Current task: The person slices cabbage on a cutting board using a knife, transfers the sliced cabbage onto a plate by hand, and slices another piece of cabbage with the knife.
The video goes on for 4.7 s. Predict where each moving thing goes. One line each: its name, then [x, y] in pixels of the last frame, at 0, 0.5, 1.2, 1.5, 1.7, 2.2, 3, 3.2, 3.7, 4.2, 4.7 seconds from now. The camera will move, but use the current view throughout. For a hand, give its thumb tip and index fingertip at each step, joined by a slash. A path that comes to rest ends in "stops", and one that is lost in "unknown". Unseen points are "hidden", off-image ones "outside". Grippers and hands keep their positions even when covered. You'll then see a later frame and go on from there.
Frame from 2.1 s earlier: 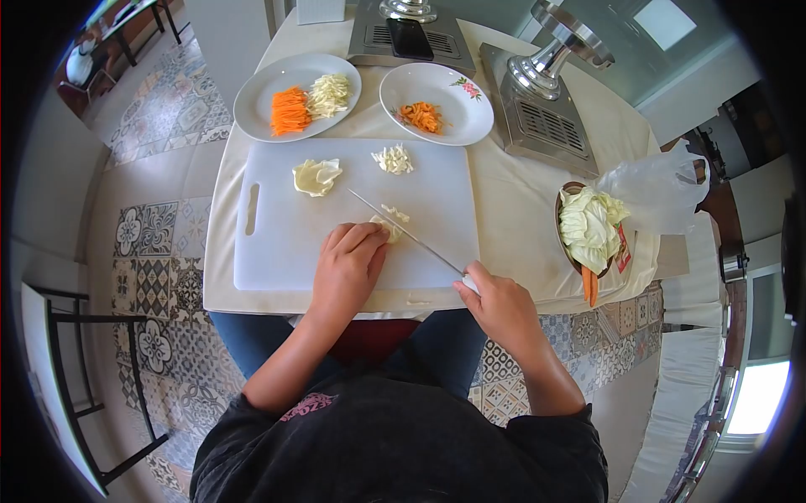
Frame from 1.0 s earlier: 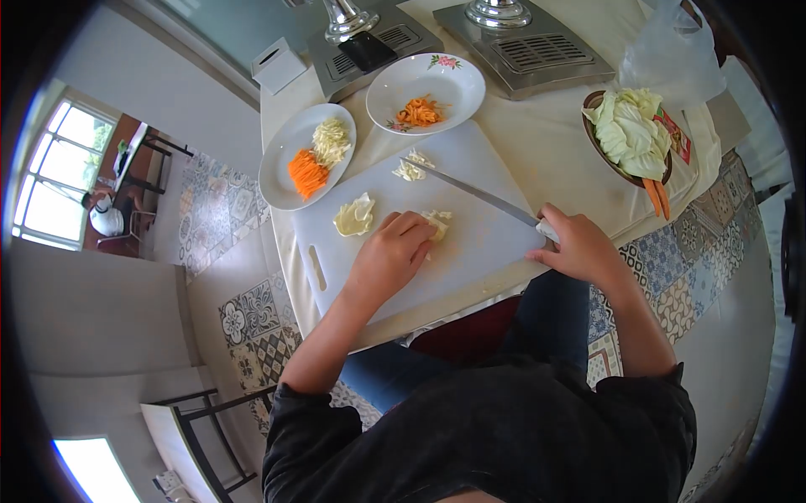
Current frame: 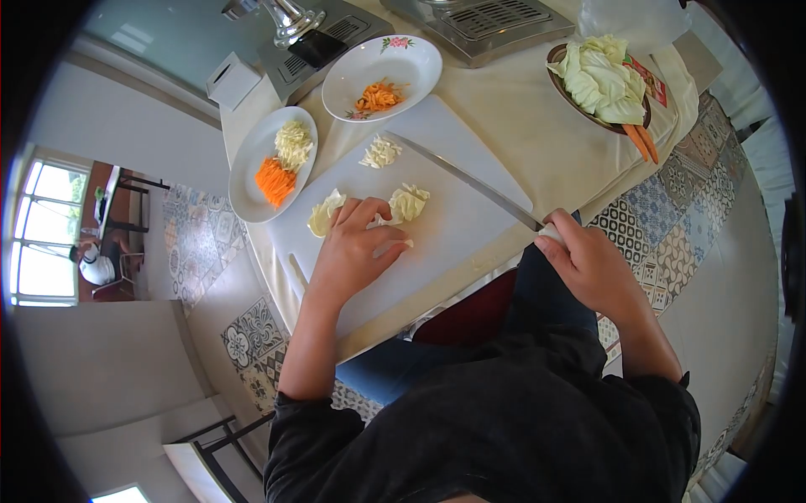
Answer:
kitchen knife with white handle: [484, 190] [489, 197] [460, 226] [458, 224] [458, 220] [455, 223] [465, 227] [439, 215] [455, 218] [446, 211] [446, 206]
left hand: [396, 251]/[399, 242] [402, 195]/[402, 186] [404, 224]/[402, 216] [404, 225]/[402, 217] [405, 224]/[403, 216] [403, 223]/[403, 211] [403, 223]/[404, 215] [404, 221]/[406, 214] [404, 223]/[404, 217] [400, 225]/[413, 188] [402, 222]/[406, 188]
right hand: [541, 242]/[557, 239] [542, 246]/[561, 244] [511, 264]/[526, 254] [509, 261]/[523, 252] [509, 257]/[525, 249] [507, 261]/[521, 252] [517, 268]/[531, 261] [489, 250]/[500, 243] [507, 253]/[521, 244] [496, 244]/[510, 233] [495, 242]/[510, 226]

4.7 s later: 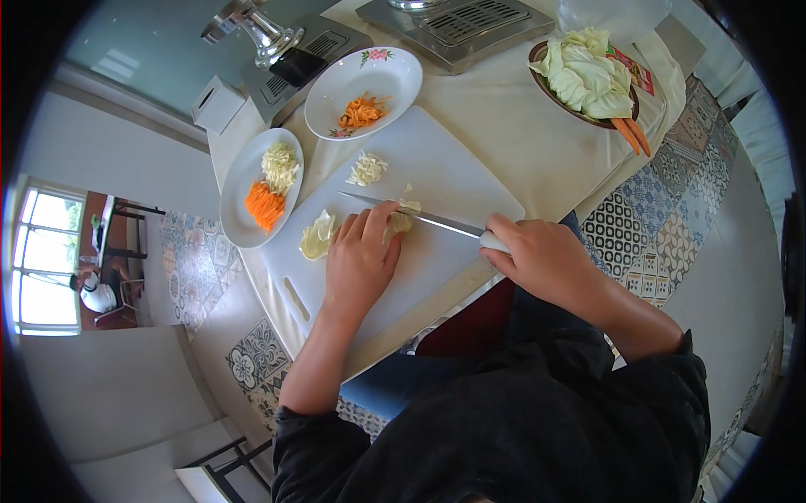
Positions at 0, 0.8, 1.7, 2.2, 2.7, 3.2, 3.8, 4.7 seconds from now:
kitchen knife with white handle: [436, 220] [439, 215] [451, 244] [421, 230] [446, 243] [423, 233] [440, 230] [430, 234]
left hand: [393, 239]/[394, 205] [396, 239]/[390, 224] [394, 240]/[393, 231] [394, 241]/[390, 237] [395, 241]/[392, 239] [393, 241]/[391, 242] [392, 240]/[387, 237] [385, 253]/[384, 237]
right hand: [489, 253]/[503, 235] [491, 252]/[509, 239] [504, 282]/[525, 273] [466, 264]/[487, 253] [504, 283]/[520, 273] [480, 271]/[495, 259] [498, 273]/[514, 260] [483, 282]/[498, 269]

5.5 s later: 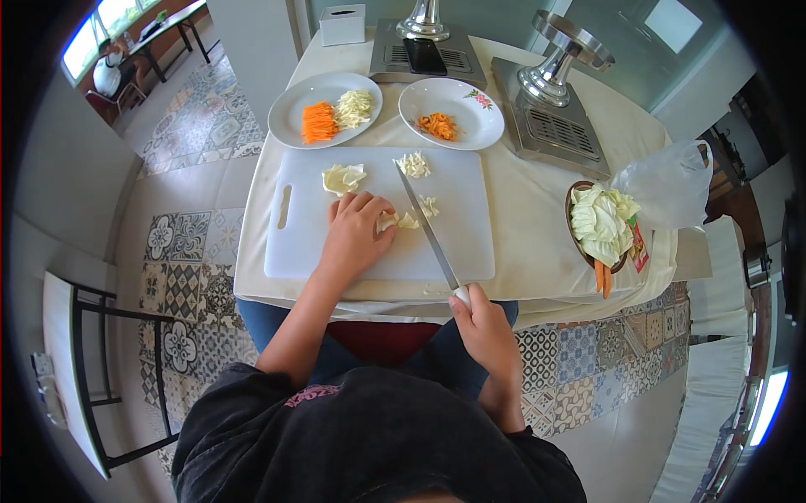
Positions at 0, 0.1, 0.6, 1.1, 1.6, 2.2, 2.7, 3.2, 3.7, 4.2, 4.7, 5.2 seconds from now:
kitchen knife with white handle: [432, 239] [431, 240] [439, 236] [441, 237] [435, 243] [428, 250] [434, 264] [417, 238] [441, 248] [430, 253] [425, 254] [427, 268]
folded piece of cabbage leaf: [387, 221] [386, 221] [392, 220] stops
left hand: [388, 230]/[389, 212] [386, 231]/[385, 215] [398, 227]/[391, 216] [394, 217]/[403, 210] [401, 229]/[403, 223] [400, 231]/[400, 225] stops
right hand: [451, 297]/[465, 301] [450, 297]/[464, 301] [456, 295]/[470, 300] [457, 297]/[470, 302] [455, 299]/[465, 299] [444, 303]/[460, 302] [453, 323]/[472, 323] [435, 289]/[452, 290] [461, 302]/[477, 302] [447, 304]/[464, 306] [442, 308]/[458, 310] [440, 322]/[458, 323]

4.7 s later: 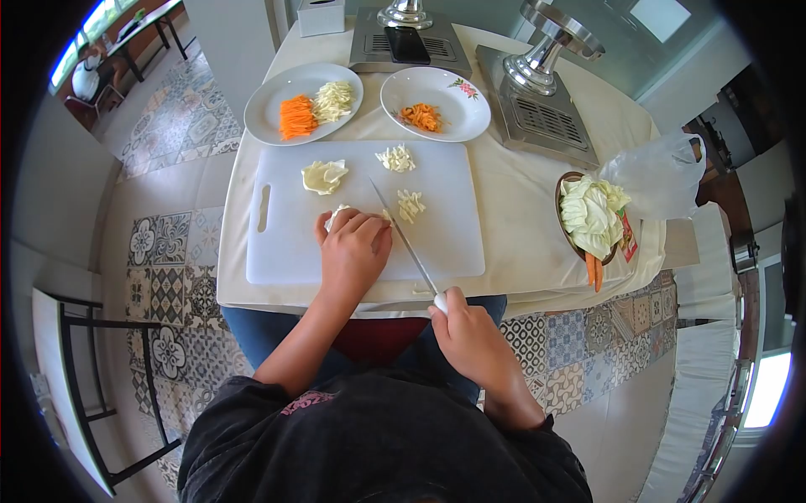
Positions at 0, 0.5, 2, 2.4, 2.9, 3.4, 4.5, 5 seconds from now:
kitchen knife with white handle: [413, 253] [415, 267] [413, 241] [415, 241] [405, 252] [395, 232] [401, 254] [397, 241]
right hand: [432, 309]/[449, 310] [432, 323]/[449, 323] [438, 303]/[434, 264] [440, 302]/[438, 258] [423, 318]/[422, 270] [414, 300]/[412, 248] [421, 321]/[420, 272] [418, 305]/[416, 257]

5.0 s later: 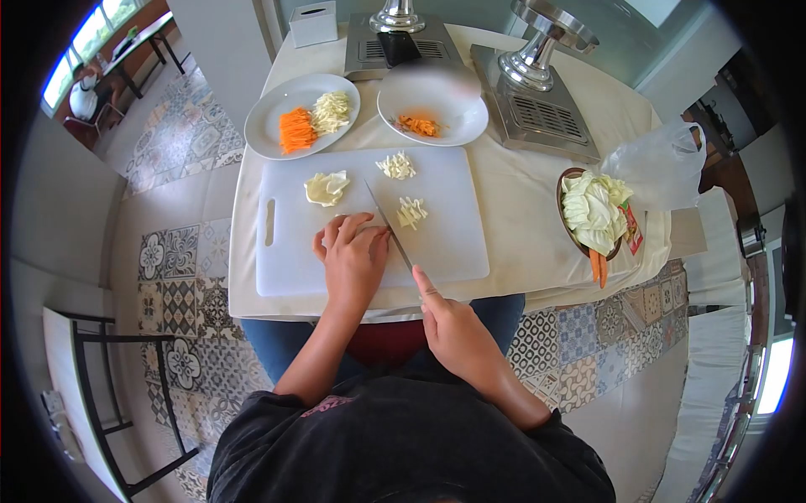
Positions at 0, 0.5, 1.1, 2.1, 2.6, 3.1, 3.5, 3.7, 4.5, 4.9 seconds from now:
kitchen knife with white handle: [401, 249] [399, 251] [400, 250] [405, 258] [415, 250] [414, 258] stops
right hand: [424, 310]/[420, 264] [414, 315]/[413, 269] [416, 311]/[415, 268] [428, 316]/[423, 276] [436, 313]/[431, 273] [434, 316]/[429, 275] [433, 318]/[428, 278] [440, 319]/[436, 278] stops

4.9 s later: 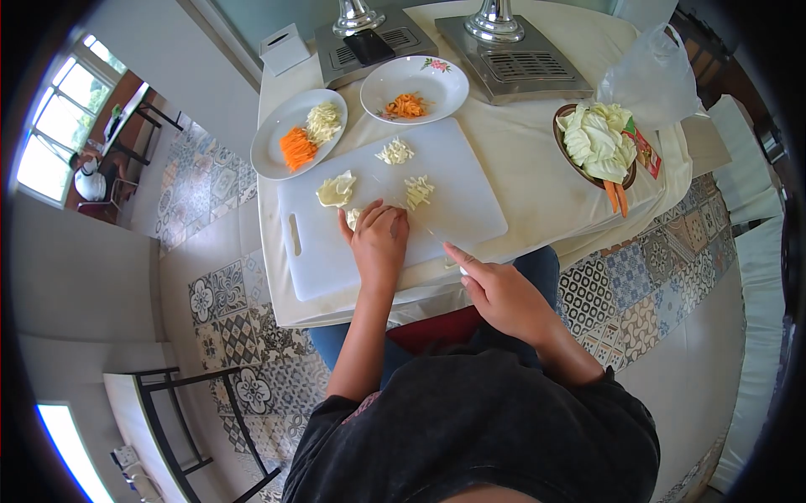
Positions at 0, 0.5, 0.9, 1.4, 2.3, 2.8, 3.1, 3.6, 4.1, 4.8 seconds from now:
kitchen knife with white handle: [429, 231] [417, 221] [439, 221] [460, 205] [474, 206] [474, 206] [472, 204] [473, 205] [474, 206] [478, 211]
bunch of sliced cabbage strips: [418, 191] [418, 191] [418, 191] [418, 191] [428, 197] [417, 186] [357, 147] [317, 110] [321, 112] hidden
left hand: [401, 218]/[400, 215] [401, 220]/[398, 216] [405, 210]/[400, 209] [405, 209]/[397, 203] [419, 205]/[427, 195] [411, 194]/[415, 183] [359, 153]/[359, 143] [318, 110]/[317, 104] [317, 104]/[316, 100] [433, 213]/[444, 208]
right hand: [465, 280]/[448, 242] [450, 271]/[434, 235] [475, 267]/[456, 230] [497, 254]/[481, 217] [508, 257]/[495, 222] [508, 261]/[496, 224] [508, 261]/[496, 224] [507, 262]/[498, 225] [510, 265]/[499, 228] [512, 270]/[502, 231]

